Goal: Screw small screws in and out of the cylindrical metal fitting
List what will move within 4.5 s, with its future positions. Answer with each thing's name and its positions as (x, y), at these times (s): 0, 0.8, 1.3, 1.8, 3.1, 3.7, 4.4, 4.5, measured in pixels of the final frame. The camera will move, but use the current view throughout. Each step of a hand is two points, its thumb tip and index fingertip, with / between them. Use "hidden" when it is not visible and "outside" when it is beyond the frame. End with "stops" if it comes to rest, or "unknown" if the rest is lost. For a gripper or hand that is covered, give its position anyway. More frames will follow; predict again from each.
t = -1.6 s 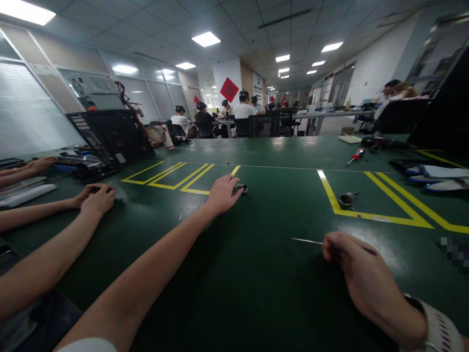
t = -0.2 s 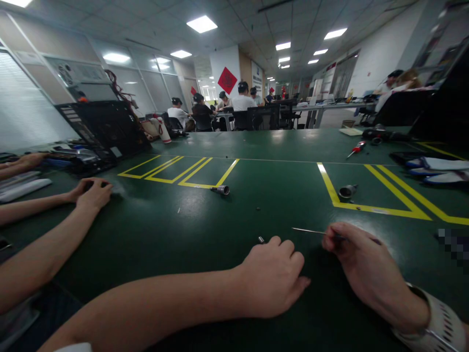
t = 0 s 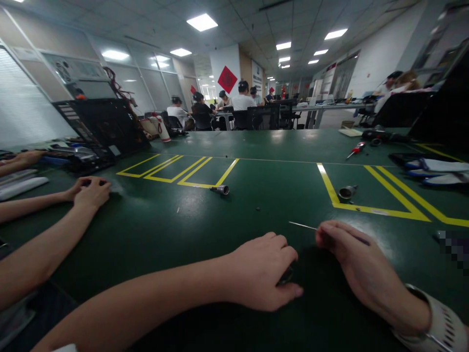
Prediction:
purple-handled screwdriver: (326, 231) (277, 273) (349, 267) (338, 275) (344, 260) (344, 264) (350, 267) (353, 267)
cylindrical metal fitting: (286, 275) (255, 197) (273, 215) (282, 231) (300, 262) (302, 256) stops
left hand: (303, 296)/(297, 268) (263, 199)/(267, 196) (278, 222)/(281, 208) (286, 243)/(288, 220) (302, 277)/(309, 250) (303, 268)/(310, 244) (306, 268)/(312, 243) (307, 270)/(314, 247)
right hand: (319, 226)/(318, 232) (275, 285)/(261, 289) (333, 248)/(327, 275) (316, 260)/(315, 288) (327, 241)/(326, 264) (325, 245)/(321, 267) (326, 250)/(323, 272) (329, 250)/(326, 271)

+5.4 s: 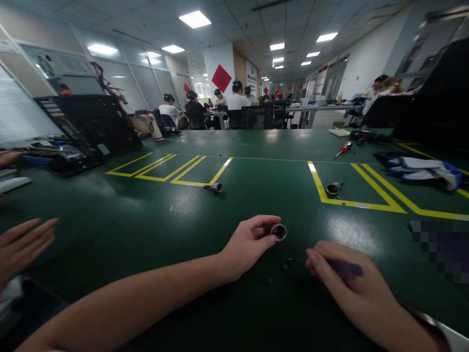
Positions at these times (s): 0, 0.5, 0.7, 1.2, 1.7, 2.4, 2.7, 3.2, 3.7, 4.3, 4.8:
purple-handled screwdriver: (330, 266) (317, 280) (316, 281) (311, 287) (311, 288) (308, 292) (307, 292) (308, 283) (314, 261) (319, 241) (312, 269)
small dark screw: (289, 261) (278, 234) hidden hidden hidden hidden hidden hidden hidden hidden hidden
left hand: (279, 240)/(282, 219) (278, 240)/(279, 220) (279, 241)/(279, 224) (277, 239)/(279, 227) (275, 239)/(279, 228) (276, 237)/(278, 227) (276, 237)/(279, 224) (278, 240)/(281, 223) (278, 240)/(280, 222) (278, 238)/(279, 219) (276, 238)/(278, 223)
right hand: (307, 253)/(310, 275) (307, 278)/(291, 265) (304, 278)/(288, 265) (302, 281)/(284, 269) (302, 283)/(285, 269) (303, 283)/(285, 271) (303, 283)/(285, 270) (304, 277)/(285, 263) (302, 258)/(289, 249) (309, 240)/(297, 234) (302, 269)/(284, 256)

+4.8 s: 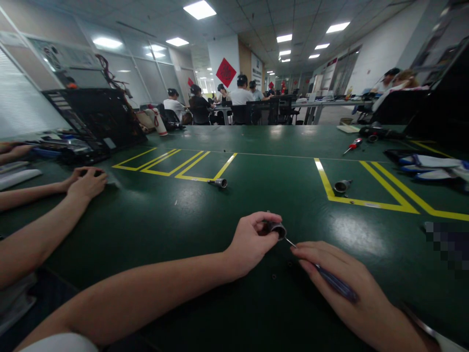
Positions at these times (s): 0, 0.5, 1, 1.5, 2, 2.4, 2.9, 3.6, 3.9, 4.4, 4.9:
purple-handled screwdriver: (320, 268) (317, 276) (316, 281) (316, 280) (314, 282) (315, 282) (344, 283) (341, 267) (330, 289) (314, 278) (313, 283)
small dark screw: (290, 264) (290, 264) (290, 264) (290, 264) (290, 264) (290, 264) (290, 264) (291, 263) (288, 252) hidden hidden
right hand: (309, 267)/(291, 254) (307, 274)/(288, 259) (307, 278)/(288, 266) (308, 279)/(291, 267) (311, 280)/(288, 268) (311, 280)/(288, 267) (324, 272)/(315, 278) (320, 255)/(327, 285) (313, 281)/(313, 298) (305, 273)/(288, 267) (305, 276)/(288, 271)

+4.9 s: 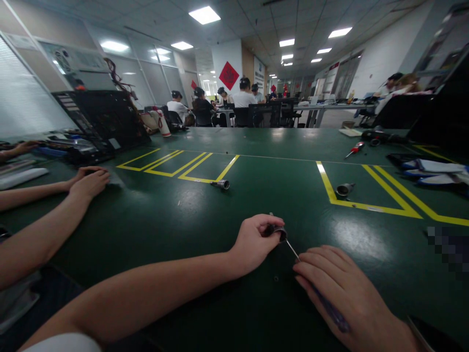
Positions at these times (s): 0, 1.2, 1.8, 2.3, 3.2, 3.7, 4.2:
purple-handled screwdriver: (315, 286) (312, 285) (327, 265) (334, 280) (320, 280) (318, 285) (318, 286)
left hand: (283, 236)/(286, 225) (281, 236)/(287, 225) (279, 233)/(282, 218) (280, 234)/(280, 217) (281, 236)/(286, 222) (280, 234)/(289, 225) (281, 235)/(288, 227)
right hand: (308, 278)/(291, 273) (306, 275)/(288, 270) (318, 259)/(314, 286) (314, 274)/(318, 301) (307, 276)/(292, 266) (308, 276)/(291, 268) (310, 280)/(293, 271)

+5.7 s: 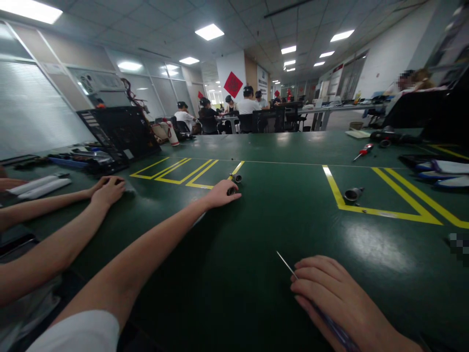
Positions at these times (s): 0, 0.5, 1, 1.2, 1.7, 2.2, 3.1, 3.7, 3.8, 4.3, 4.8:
purple-handled screwdriver: (315, 305) (343, 286) (355, 253) (347, 262) (341, 276) (348, 288) (328, 297) (326, 304) (339, 304) (339, 268) (337, 295)
cylindrical metal fitting: (232, 191) (251, 214) (294, 268) (275, 241) (271, 227) (274, 223) (282, 242) (282, 246) (280, 244) (277, 235) (279, 236)
left hand: (240, 194)/(238, 192) (274, 240)/(271, 241) (319, 291)/(299, 267) (303, 260)/(282, 239) (286, 241)/(274, 222) (280, 235)/(283, 218) (285, 245)/(287, 232) (285, 246)/(288, 237) (284, 244)/(287, 235) (283, 237)/(283, 226) (284, 241)/(286, 227)
right hand: (307, 295)/(294, 299) (325, 283)/(311, 269) (335, 246)/(327, 248) (335, 250)/(326, 263) (323, 264)/(324, 289) (325, 274)/(335, 303) (313, 291)/(299, 282) (315, 300)/(298, 292) (321, 296)/(308, 290) (323, 258)/(320, 279) (320, 285)/(325, 305)

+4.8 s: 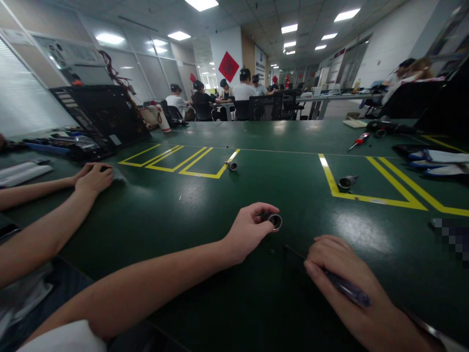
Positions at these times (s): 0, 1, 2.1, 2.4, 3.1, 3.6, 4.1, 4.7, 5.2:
purple-handled screwdriver: (328, 276) (324, 278) (328, 268) (330, 276) (325, 274) (324, 279) (330, 282) (311, 283) (309, 287)
cylindrical metal fitting: (274, 222) (278, 230) (272, 216) (274, 216) (283, 230) (280, 231) (274, 225) (216, 173) hidden
small dark screw: (272, 251) hidden (279, 260) (281, 255) hidden hidden hidden hidden hidden
left hand: (278, 227)/(281, 213) (282, 230)/(287, 221) (275, 224)/(274, 208) (276, 221)/(278, 209) (283, 233)/(288, 219) (278, 230)/(289, 221) (275, 223)/(284, 216) (218, 173)/(217, 166) (234, 169)/(231, 158)
right hand: (313, 267)/(317, 285) (306, 274)/(295, 267) (308, 258)/(310, 284) (314, 265)/(313, 286) (306, 273)/(293, 262) (306, 280)/(291, 266) (312, 282)/(297, 267) (300, 286)/(288, 281) (299, 285)/(287, 286)

